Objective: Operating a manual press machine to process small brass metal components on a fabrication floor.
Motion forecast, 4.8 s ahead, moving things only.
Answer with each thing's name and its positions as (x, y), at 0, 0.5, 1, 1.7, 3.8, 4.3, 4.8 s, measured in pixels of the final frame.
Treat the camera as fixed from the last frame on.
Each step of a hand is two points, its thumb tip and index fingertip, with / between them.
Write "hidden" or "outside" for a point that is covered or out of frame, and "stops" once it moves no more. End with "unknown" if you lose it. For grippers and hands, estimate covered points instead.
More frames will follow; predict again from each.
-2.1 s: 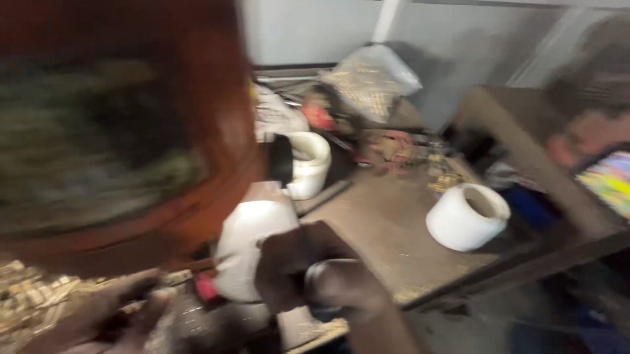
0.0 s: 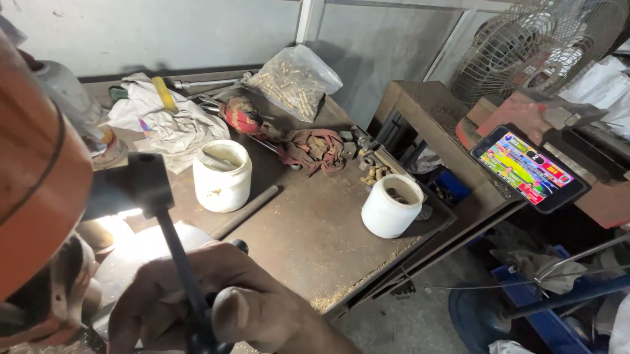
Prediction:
black press lever with ball knob: (189, 285) (180, 283) (252, 275) (212, 286) hidden hidden (275, 237)
right hand: (251, 304)/(138, 332) (238, 305)/(150, 340) (306, 272)/(224, 273) (230, 297)/(184, 288) unknown

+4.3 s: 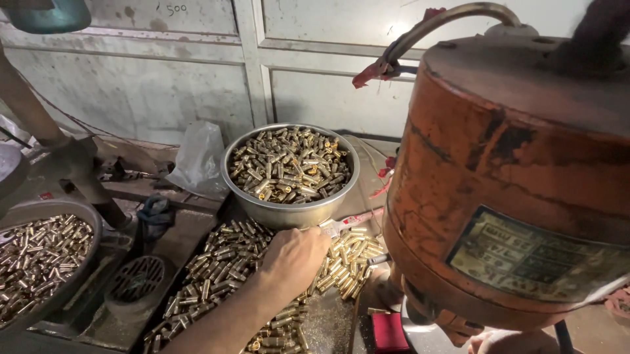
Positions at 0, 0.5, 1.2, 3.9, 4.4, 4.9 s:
small brass cylinder: hidden (372, 313) (399, 323) hidden hidden hidden
left hand: (314, 251)/(316, 249) (368, 320)/(355, 311) (396, 332)/(390, 314) unknown

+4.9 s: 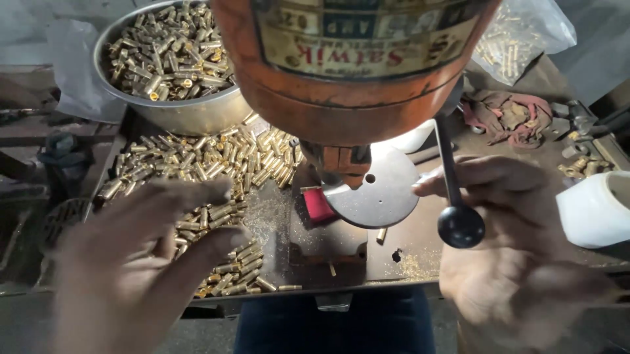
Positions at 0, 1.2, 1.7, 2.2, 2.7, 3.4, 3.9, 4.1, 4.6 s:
black press lever with ball knob: (454, 192) (452, 203) (451, 201) (455, 204) (451, 206) (426, 197) (453, 203) stops
small brass cylinder: hidden hidden (308, 188) (320, 197) (321, 198) (324, 199) hidden hidden hidden
right hand: (588, 317)/(464, 201) (529, 247)/(402, 197) (528, 264)/(398, 199) (527, 274)/(405, 194) (511, 260)/(400, 193) (427, 213)/(404, 180) (522, 280)/(403, 188) (523, 279)/(398, 194) (520, 273)/(395, 198)

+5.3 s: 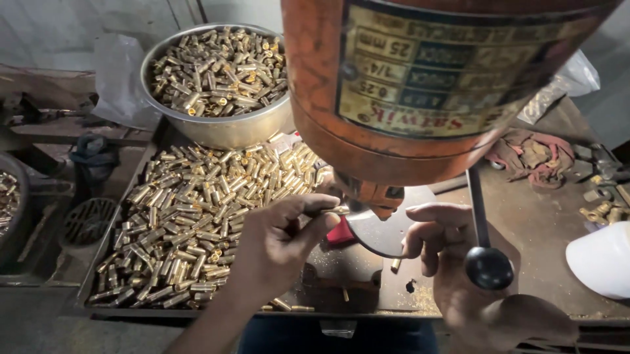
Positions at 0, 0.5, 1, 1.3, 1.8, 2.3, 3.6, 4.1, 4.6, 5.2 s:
black press lever with ball knob: (482, 233) (473, 237) (457, 222) (493, 236) (486, 228) (485, 224) (481, 224) (459, 225) (454, 220) (453, 216)
small brass cylinder: (338, 209) (351, 218) (352, 221) (341, 211) hidden hidden hidden hidden hidden hidden
left hand: (333, 220)/(335, 205) (346, 228)/(344, 210) (348, 230)/(347, 212) (325, 216)/(325, 204) (271, 192)/(271, 185) (272, 207)/(265, 204) (334, 218)/(333, 205) (339, 223)/(337, 206) stops
right hand: (568, 324)/(424, 213) (496, 262)/(428, 215) (458, 239)/(437, 203) (547, 294)/(435, 212) (539, 290)/(430, 214) (541, 289)/(431, 214) (536, 292)/(427, 213) (468, 254)/(429, 202) (456, 245)/(430, 206) (455, 241)/(429, 205)

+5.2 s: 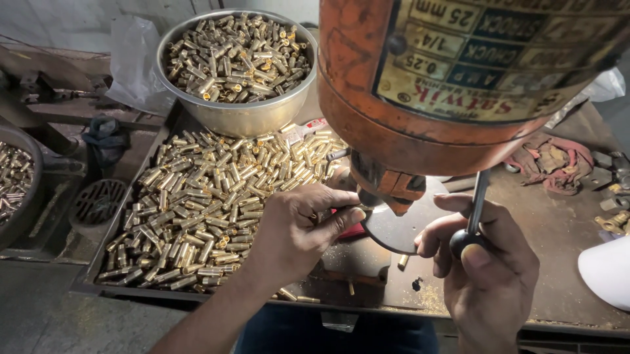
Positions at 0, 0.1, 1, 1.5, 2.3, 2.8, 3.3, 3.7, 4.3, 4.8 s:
black press lever with ball knob: (474, 218) (475, 218) (498, 229) (509, 226) (506, 228) (498, 230) (481, 225) (482, 226) (476, 220) (510, 227)
small brass cylinder: hidden hidden hidden hidden (346, 203) (364, 206) (366, 207) (367, 209) (366, 209) hidden
left hand: (356, 217)/(354, 201) (357, 218)/(354, 202) (344, 210)/(345, 195) (288, 211)/(287, 200) (340, 211)/(338, 203) (358, 214)/(356, 198) (360, 217)/(357, 200) (359, 218)/(357, 200) (359, 218)/(358, 202) (287, 182)/(295, 187)
right hand: (477, 244)/(448, 206) (475, 244)/(448, 206) (554, 290)/(445, 201) (564, 289)/(447, 206) (579, 307)/(442, 206) (540, 275)/(444, 208) (478, 248)/(450, 215) (476, 249)/(450, 216) (476, 246)/(449, 206) (567, 287)/(455, 206)

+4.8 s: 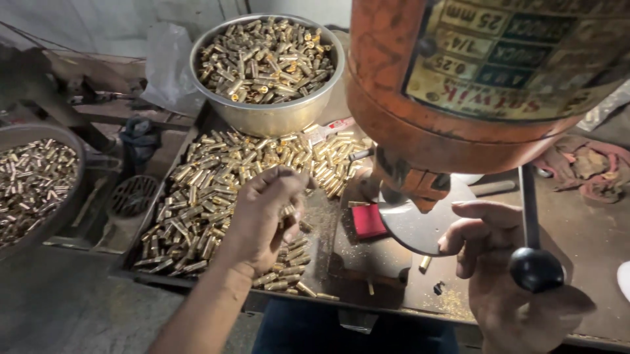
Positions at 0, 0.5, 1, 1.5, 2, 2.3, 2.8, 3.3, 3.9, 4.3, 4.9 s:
black press lever with ball knob: (531, 233) (524, 231) (525, 233) (499, 228) (490, 219) (520, 230) (530, 232) (525, 232) (518, 232) (498, 224) (523, 239)
left hand: (300, 183)/(308, 189) (312, 221)/(307, 212) (369, 212)/(369, 198) (372, 217)/(371, 198) (371, 218)/(370, 199) (368, 218)/(370, 198) (303, 188)/(308, 189) (306, 232)/(301, 227) (370, 213)/(368, 197) (372, 217)/(369, 199) (370, 217)/(373, 198)
right hand: (590, 300)/(472, 209) (568, 293)/(464, 210) (563, 291)/(462, 211) (500, 257)/(468, 218) (485, 243)/(466, 204) (547, 272)/(466, 206) (594, 290)/(472, 204) (586, 293)/(468, 207) (584, 287)/(462, 207) (496, 250)/(467, 207) (588, 292)/(465, 204)

